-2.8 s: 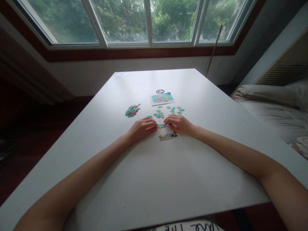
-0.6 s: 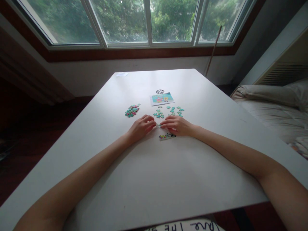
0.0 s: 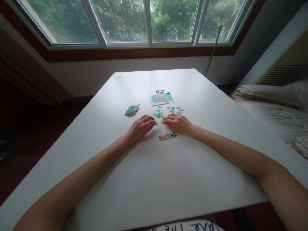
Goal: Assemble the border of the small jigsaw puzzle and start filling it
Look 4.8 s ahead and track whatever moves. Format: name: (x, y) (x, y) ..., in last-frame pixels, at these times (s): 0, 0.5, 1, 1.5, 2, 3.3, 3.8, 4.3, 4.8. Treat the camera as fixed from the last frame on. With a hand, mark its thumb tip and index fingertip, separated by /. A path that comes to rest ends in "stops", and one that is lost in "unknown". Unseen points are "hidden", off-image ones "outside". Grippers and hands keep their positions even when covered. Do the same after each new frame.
small green puzzle edge piece: (157, 124) (159, 127) (161, 126) (167, 124) (168, 126) (167, 129) (168, 129) (168, 130) hidden
left hand: (154, 125)/(156, 125) (156, 129)/(158, 128) (158, 131)/(161, 130) (165, 143)/(173, 140) (164, 139)/(165, 139) stops
right hand: (168, 125)/(163, 124) (167, 125)/(161, 123) (163, 127)/(160, 126) (165, 123)/(168, 122) (167, 128)/(168, 124) (168, 128)/(167, 129) (169, 129)/(168, 130) (169, 129)/(165, 129) (168, 129)/(165, 128)

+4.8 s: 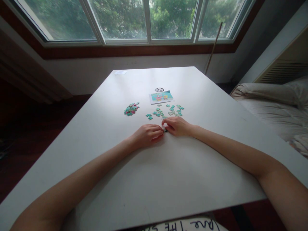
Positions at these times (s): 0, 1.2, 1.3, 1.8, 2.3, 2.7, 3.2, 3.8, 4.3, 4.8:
left hand: (162, 136)/(163, 136) (161, 135)/(164, 135) (162, 136)/(165, 135) (162, 137)/(167, 136) (161, 129)/(162, 118) (153, 125)/(160, 123) (155, 125)/(158, 122) (155, 125)/(160, 122) (156, 125)/(157, 126) (156, 125)/(158, 125)
right hand: (167, 127)/(163, 126) (167, 121)/(163, 121) stops

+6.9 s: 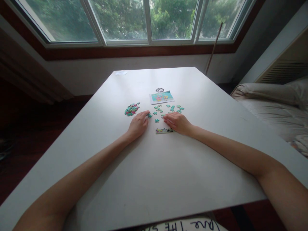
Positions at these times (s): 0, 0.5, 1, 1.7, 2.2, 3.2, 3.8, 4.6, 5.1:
turquoise puzzle piece: (148, 114) (145, 115) (146, 117) (147, 118) (148, 119) (147, 123) (148, 123) hidden hidden
left hand: (146, 120)/(151, 113) (145, 118)/(147, 114) (146, 119)/(149, 114) (148, 117)/(150, 117) (148, 119)/(150, 118) (146, 122)/(151, 120) stops
right hand: (165, 121)/(165, 121) (165, 122)/(164, 122) (165, 122)/(164, 122) (165, 122)/(164, 122) (165, 121)/(163, 121) (180, 108)/(179, 108) (179, 109)/(178, 108) (179, 110)/(176, 109) (181, 107)/(178, 106)

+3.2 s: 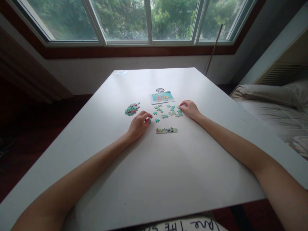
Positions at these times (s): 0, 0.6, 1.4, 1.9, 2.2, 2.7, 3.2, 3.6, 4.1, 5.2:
green puzzle piece: (179, 107) (179, 107) (178, 108) (180, 105) (180, 105) (179, 107) (179, 106) (179, 107) (178, 107) (163, 121)
left hand: (148, 120)/(152, 119) (148, 120)/(152, 119) (149, 120)/(153, 119) (149, 120)/(153, 120) (150, 120)/(153, 120) (150, 120)/(153, 120) (150, 120)/(153, 120) (150, 120)/(153, 120) (157, 125)/(161, 124) (161, 124)/(162, 120)
right hand: (180, 107)/(180, 107) (180, 108)/(179, 107) (180, 109)/(177, 108) (182, 107)/(179, 106) (181, 107)/(180, 105) (179, 106)/(177, 107) (179, 105)/(178, 103) (179, 106)/(178, 103) (177, 107)/(178, 103) (165, 121)/(166, 117)

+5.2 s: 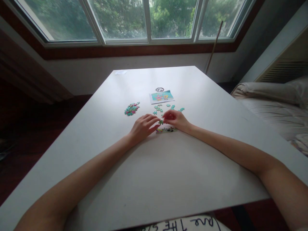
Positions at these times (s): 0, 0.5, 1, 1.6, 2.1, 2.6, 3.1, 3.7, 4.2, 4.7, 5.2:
green puzzle piece: (161, 122) (159, 122) (158, 121) (156, 120) (157, 120) (157, 120) hidden hidden hidden (155, 120) (154, 118)
left hand: (159, 125)/(160, 121) (158, 125)/(159, 122) (157, 123)/(157, 120) (157, 122)/(157, 119) (156, 123)/(157, 120) (154, 122)/(158, 120) (153, 123)/(160, 122) (152, 123)/(159, 122) (152, 123)/(159, 123) (151, 121)/(157, 117) (151, 121)/(155, 117)
right hand: (163, 122)/(164, 118) (169, 115)/(166, 112) (167, 120)/(163, 120) (164, 119)/(162, 118) stops

